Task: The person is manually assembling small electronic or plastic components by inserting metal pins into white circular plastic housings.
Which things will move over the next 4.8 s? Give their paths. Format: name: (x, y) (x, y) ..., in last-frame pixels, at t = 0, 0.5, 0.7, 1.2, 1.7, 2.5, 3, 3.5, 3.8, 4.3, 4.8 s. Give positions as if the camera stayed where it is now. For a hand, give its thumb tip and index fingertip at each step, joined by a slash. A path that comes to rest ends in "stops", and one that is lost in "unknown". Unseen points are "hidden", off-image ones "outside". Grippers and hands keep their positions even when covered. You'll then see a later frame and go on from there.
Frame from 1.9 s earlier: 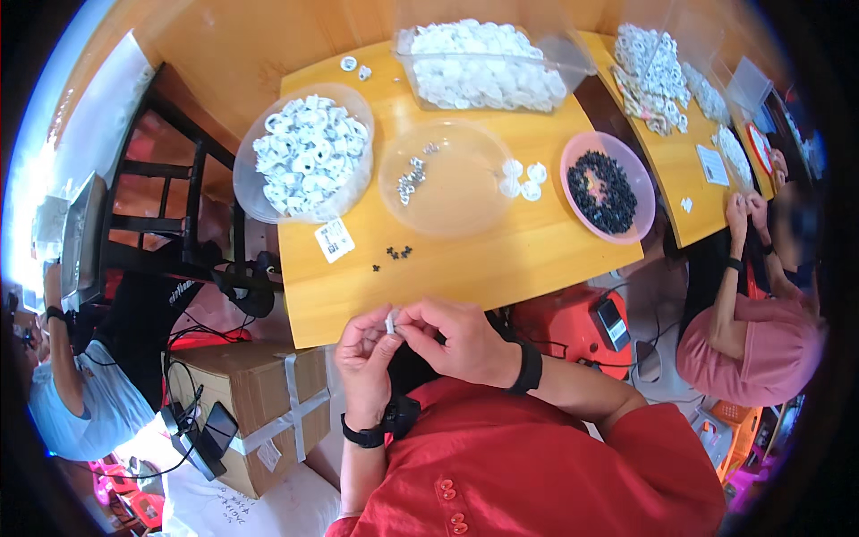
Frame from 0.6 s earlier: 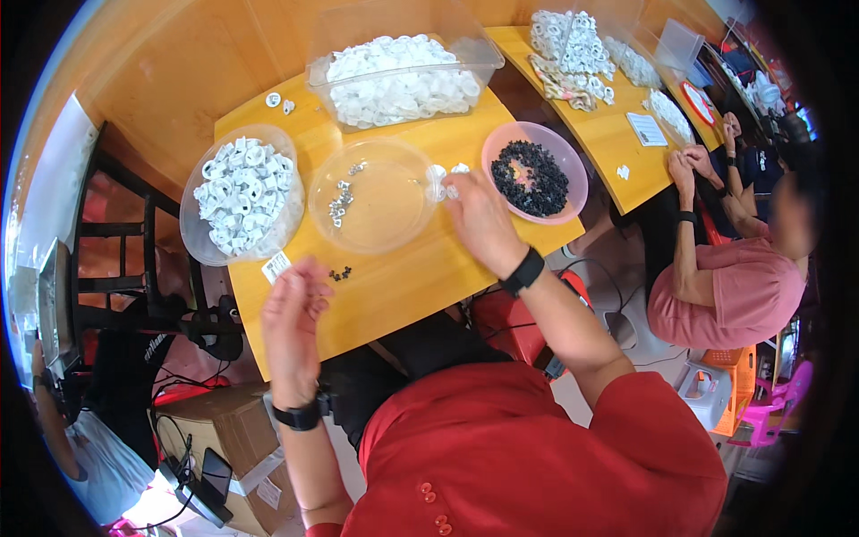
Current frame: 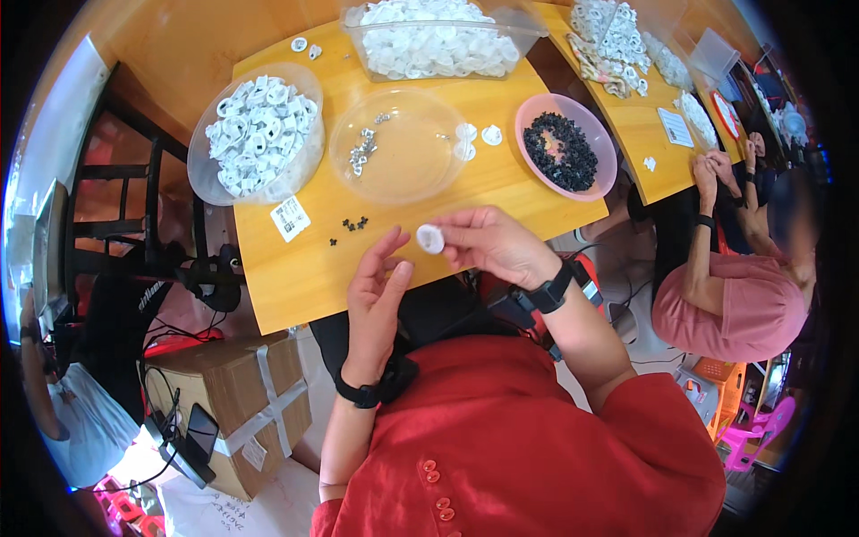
white round plastic housing: (429, 239) (382, 275) (350, 279) (308, 306) (303, 289) (333, 270) (351, 264) (351, 273) (352, 275) (355, 278) (346, 275)
small metal pin: hidden hidden hidden hidden hidden hidden (379, 175) (346, 249) (353, 253) (344, 253) (349, 259)
left hand: (405, 263)/(400, 234) (392, 285)/(380, 249) (350, 285)/(354, 253) (304, 294)/(329, 285) (303, 293)/(321, 277) (316, 272)/(332, 260) (342, 255)/(357, 249) (338, 256)/(349, 251) (343, 264)/(345, 262) stops
right hand: (443, 226)/(429, 229) (399, 261)/(388, 270) (379, 276)/(376, 280) (338, 308)/(329, 298) (328, 298)/(327, 290) (442, 127)/(444, 128) (392, 178)/(390, 177) (363, 251)/(353, 246) (366, 247)/(353, 239) (361, 261)/(363, 253) (367, 260)/(373, 254)

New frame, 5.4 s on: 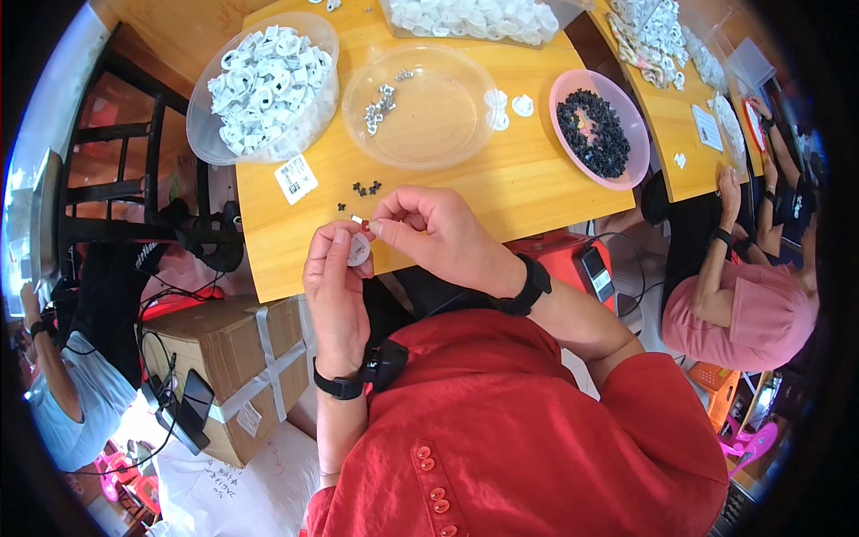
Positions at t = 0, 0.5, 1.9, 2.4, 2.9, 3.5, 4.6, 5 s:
white round plastic housing: (357, 248) (355, 248) (355, 238) (357, 239) (354, 237) (345, 225) (328, 242) (325, 240)
small metal pin: (358, 220) (362, 230) (359, 229) (358, 231) (358, 234) (348, 225) (332, 246) (327, 241)
left hand: (339, 233)/(354, 229) (352, 234)/(355, 226) (330, 238)/(349, 211) (331, 240)/(352, 212) (325, 235)/(345, 210) (327, 237)/(335, 205) (321, 243)/(326, 211) (316, 243)/(325, 211)
right hand: (378, 228)/(379, 228) (380, 231)/(388, 226) (386, 247)/(378, 238) (388, 248)/(367, 237) (380, 234)/(379, 221) (358, 223)/(358, 201) (346, 243)/(358, 208) (343, 245)/(355, 210)

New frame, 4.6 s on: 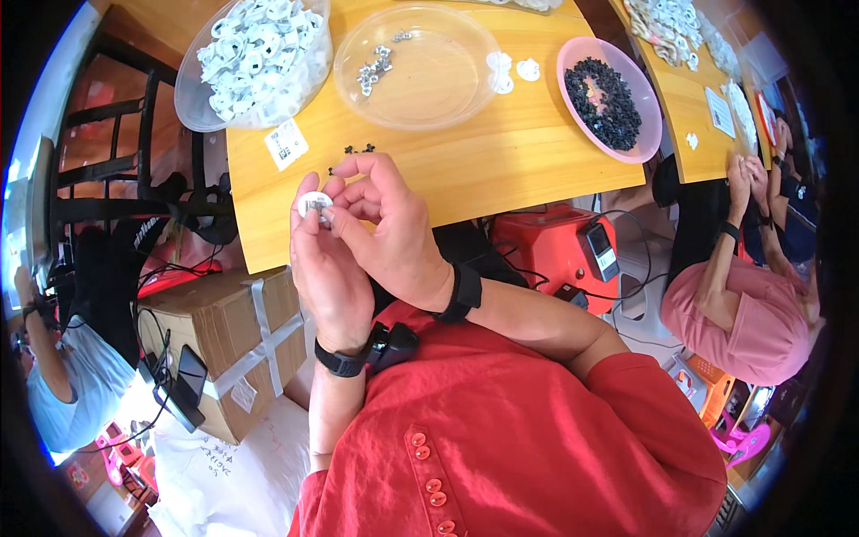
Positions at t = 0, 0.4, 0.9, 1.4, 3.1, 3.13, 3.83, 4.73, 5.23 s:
white round plastic housing: (315, 208) (311, 205) (310, 211) (317, 208) (342, 229) (344, 230) (340, 236) (347, 252) (351, 247)
small black plastic piece: hidden hidden hidden hidden (367, 162) (367, 168) (344, 209) (355, 220) (361, 227)
left hand: (308, 209)/(315, 176) (302, 208)/(314, 175) (300, 216)/(314, 182) (306, 214)/(315, 188) (327, 211)/(341, 201) (330, 208)/(344, 200) (336, 214)/(344, 210) (338, 221)/(352, 233) (350, 221)/(363, 228)
right hand: (334, 208)/(346, 171) (330, 211)/(343, 173) (329, 218)/(342, 175) (338, 209)/(349, 170) (384, 162)/(386, 161) (384, 165)/(387, 165) (365, 197)/(361, 192) (376, 226)/(360, 213) (378, 231)/(378, 218)

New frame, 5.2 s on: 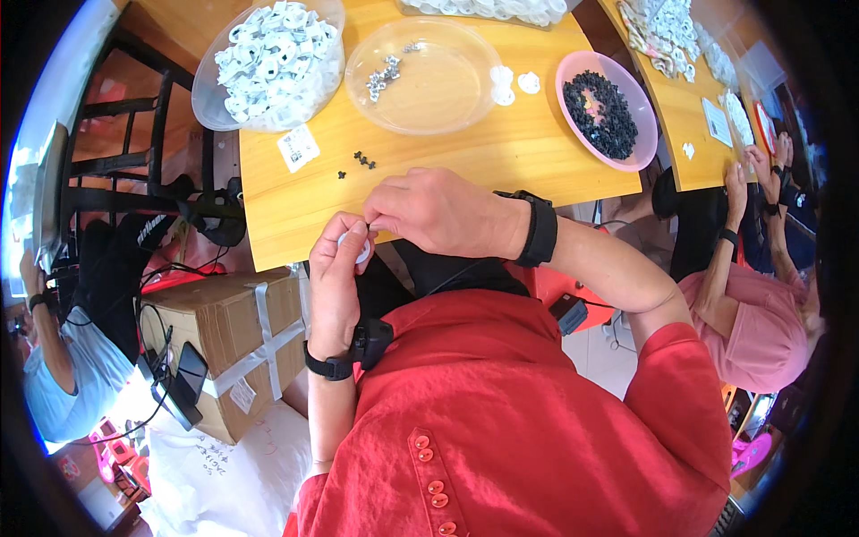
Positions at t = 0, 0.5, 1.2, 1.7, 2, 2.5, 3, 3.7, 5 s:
white round plastic housing: (357, 247) (350, 235) (342, 219) (340, 221) (345, 227) (347, 223) (356, 220) hidden hidden
white round plastic housing: (502, 95) (502, 95) (502, 95) (502, 95) (502, 95) (502, 95) (502, 95) (499, 94) (366, 216)
small black plastic piece: (368, 227) (363, 208) (347, 220) hidden hidden hidden hidden hidden hidden
left hand: (357, 221)/(370, 229) (328, 221)/(355, 212) (324, 231)/(335, 200) (343, 237)/(331, 207) (349, 242)/(332, 215) (350, 236)/(339, 214) (356, 232)/(355, 215) (294, 142)/(323, 125) (355, 216)/(355, 203)
right hand: (384, 231)/(384, 219) (375, 213)/(381, 205) (358, 223)/(369, 218) (355, 226)/(362, 216) (362, 230)/(366, 223) (362, 225)/(366, 219) (370, 224)/(368, 224) (517, 105)/(513, 97) (380, 209)/(380, 217)

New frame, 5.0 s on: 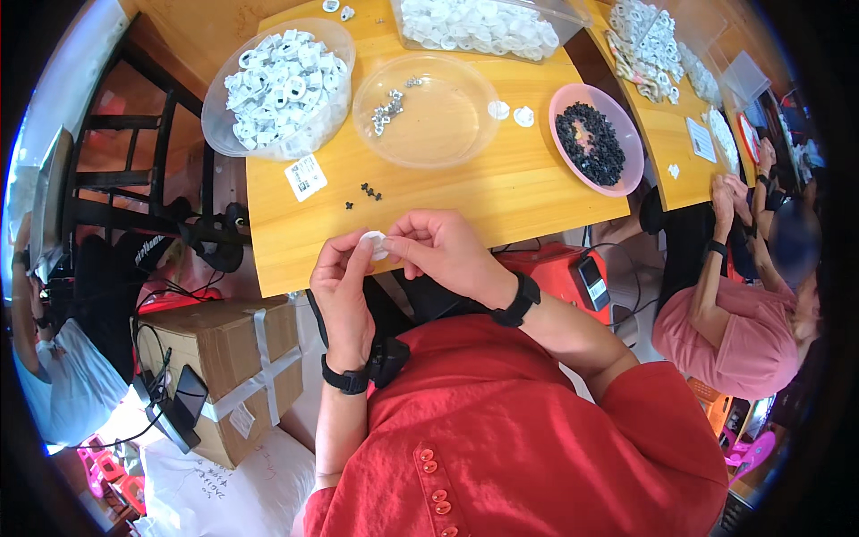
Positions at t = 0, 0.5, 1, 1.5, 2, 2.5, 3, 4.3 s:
white round plastic housing: (373, 244) (351, 239) (358, 241) (356, 241) (371, 220) (376, 231) (381, 241) (374, 248)
small metal pin: hidden hidden hidden (413, 110) (422, 118) (399, 189) (382, 213) (370, 222)
left hand: (364, 245)/(364, 232) (336, 244)/(346, 226) (347, 241)/(354, 222) (346, 240)/(355, 220) (360, 194)/(381, 205) (388, 201)/(392, 189) (370, 218)/(381, 205) (356, 224)/(374, 214)
right hand: (389, 238)/(388, 246) (387, 224)/(391, 235) (400, 109)/(398, 106) (420, 114)/(425, 116) (424, 123)/(423, 120) (411, 183)/(405, 157) (393, 211)/(384, 183) (387, 228)/(388, 217)

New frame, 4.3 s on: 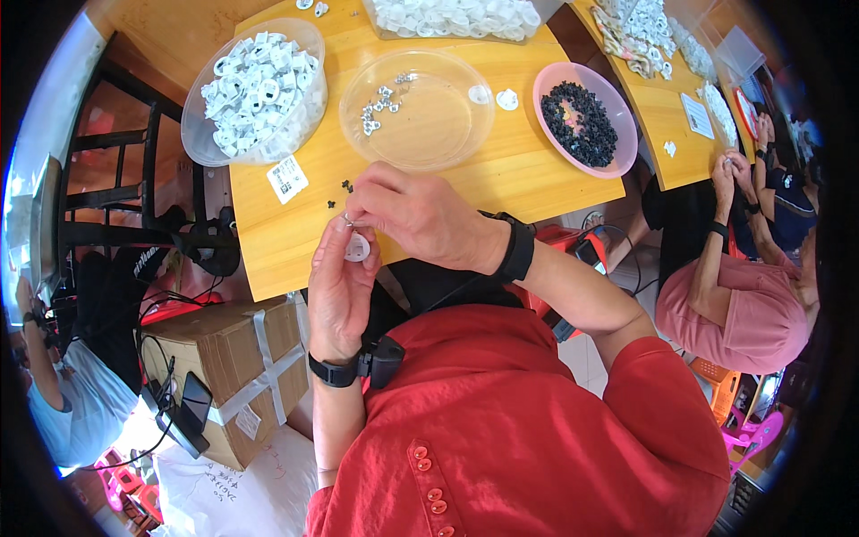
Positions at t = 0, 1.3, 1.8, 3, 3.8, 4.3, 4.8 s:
white round plastic housing: (356, 247) (350, 242) (347, 241) (326, 243) (348, 227) (356, 230) (345, 224)
left hand: (336, 225)/(353, 212) (351, 224)/(359, 215) (348, 223)/(355, 209) (335, 228)/(336, 217) (322, 229)/(342, 201) (333, 228)/(348, 208) (317, 228)/(335, 208)
right hand: (365, 227)/(365, 216) (376, 224)/(383, 220) (373, 220)/(378, 213) (356, 220)/(363, 215) (371, 240)/(374, 229) (375, 243)/(369, 234) (352, 217)/(354, 214)

